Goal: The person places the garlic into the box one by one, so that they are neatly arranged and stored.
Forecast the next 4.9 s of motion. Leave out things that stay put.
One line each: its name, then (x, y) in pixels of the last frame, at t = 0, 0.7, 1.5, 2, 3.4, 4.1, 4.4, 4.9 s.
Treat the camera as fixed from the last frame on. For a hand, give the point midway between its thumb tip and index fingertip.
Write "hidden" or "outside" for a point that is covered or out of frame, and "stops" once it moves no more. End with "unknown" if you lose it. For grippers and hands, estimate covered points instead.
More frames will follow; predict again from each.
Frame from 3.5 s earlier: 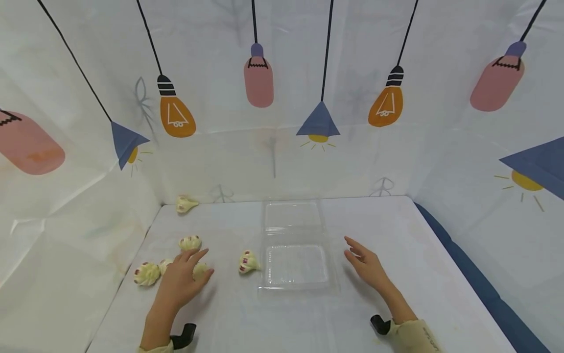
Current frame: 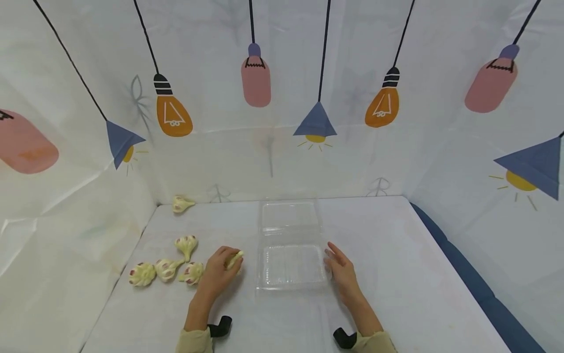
garlic bulb: (233, 262) (262, 257) (286, 250) (298, 248) (310, 245) stops
left hand: (241, 260) (265, 252) (291, 247) (303, 243) (315, 239) stops

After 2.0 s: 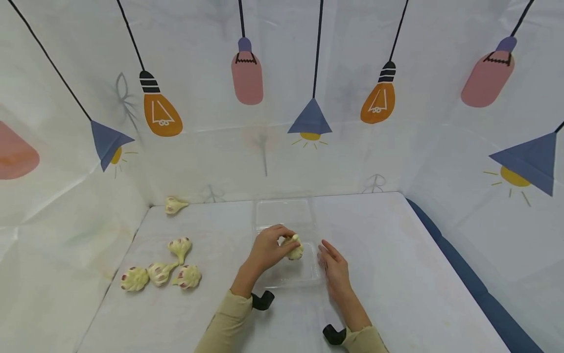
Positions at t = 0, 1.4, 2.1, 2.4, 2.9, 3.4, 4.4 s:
garlic bulb: (293, 249) (306, 245) stops
left hand: (299, 244) (311, 239) (312, 240) (311, 241) (312, 241) (312, 241) (293, 238)

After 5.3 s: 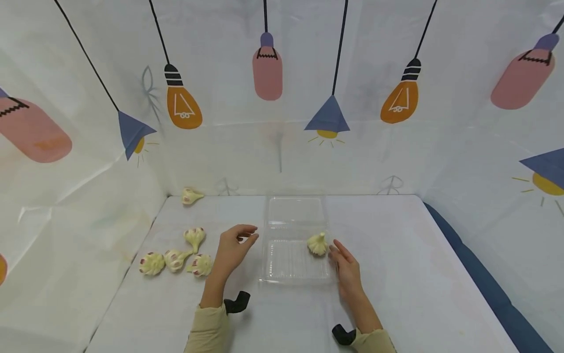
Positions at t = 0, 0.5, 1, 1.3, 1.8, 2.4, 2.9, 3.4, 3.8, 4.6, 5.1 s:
garlic bulb: (201, 265) (201, 265) (201, 265) (201, 265) (212, 265) (221, 271) (220, 269) (225, 267) (230, 261) (234, 257) (242, 254)
left hand: (256, 234) (219, 240) (199, 253) (193, 259) (207, 262) (214, 268) (211, 273) (214, 269) (217, 269) (230, 254) (238, 250)

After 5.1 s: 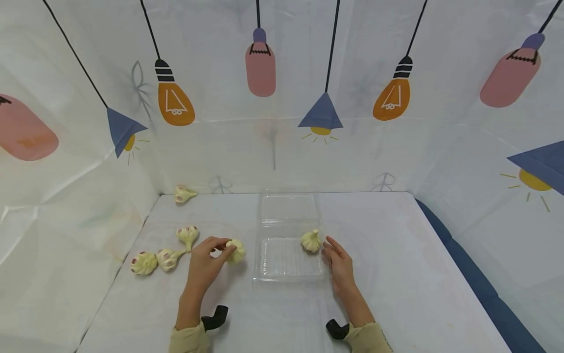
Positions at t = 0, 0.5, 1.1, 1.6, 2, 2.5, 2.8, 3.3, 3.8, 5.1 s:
garlic bulb: (235, 252) (249, 248) (271, 244) (284, 246) (294, 251) (301, 257) (306, 259) (311, 262) (314, 263) (315, 265)
left hand: (232, 248) (248, 246) (271, 240) (286, 242) (297, 246) (305, 251) (311, 253) (316, 256) (320, 257) (322, 260)

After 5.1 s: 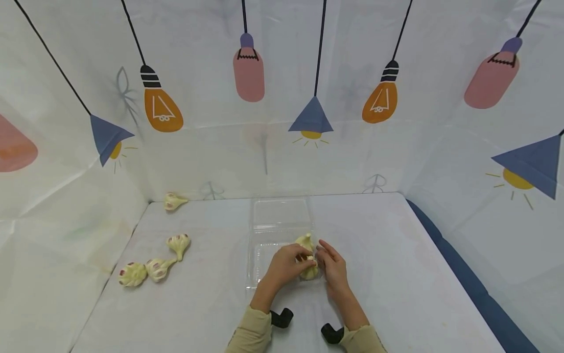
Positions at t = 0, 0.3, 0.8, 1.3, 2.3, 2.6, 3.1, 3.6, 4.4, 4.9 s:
left hand: (316, 263) (316, 264) (315, 263) (307, 260) (268, 254) (256, 254) (233, 255) (211, 252) (179, 252) (177, 254)

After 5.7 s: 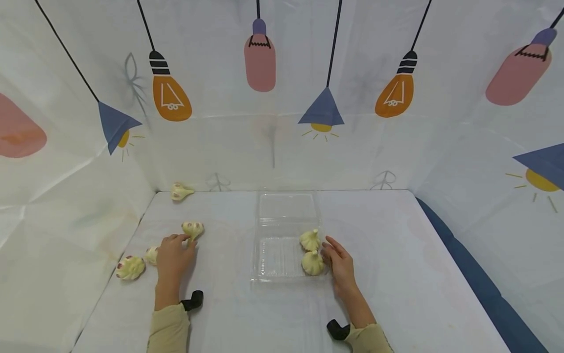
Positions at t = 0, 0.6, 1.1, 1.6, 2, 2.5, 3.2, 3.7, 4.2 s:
garlic bulb: (193, 229) (191, 230) (194, 229) (201, 230) (211, 241) (230, 238) (256, 234) (270, 234) (281, 236)
left hand: (189, 242) (187, 240) (188, 241) (188, 239) (202, 234) (224, 231) (252, 228) (269, 227) (280, 229)

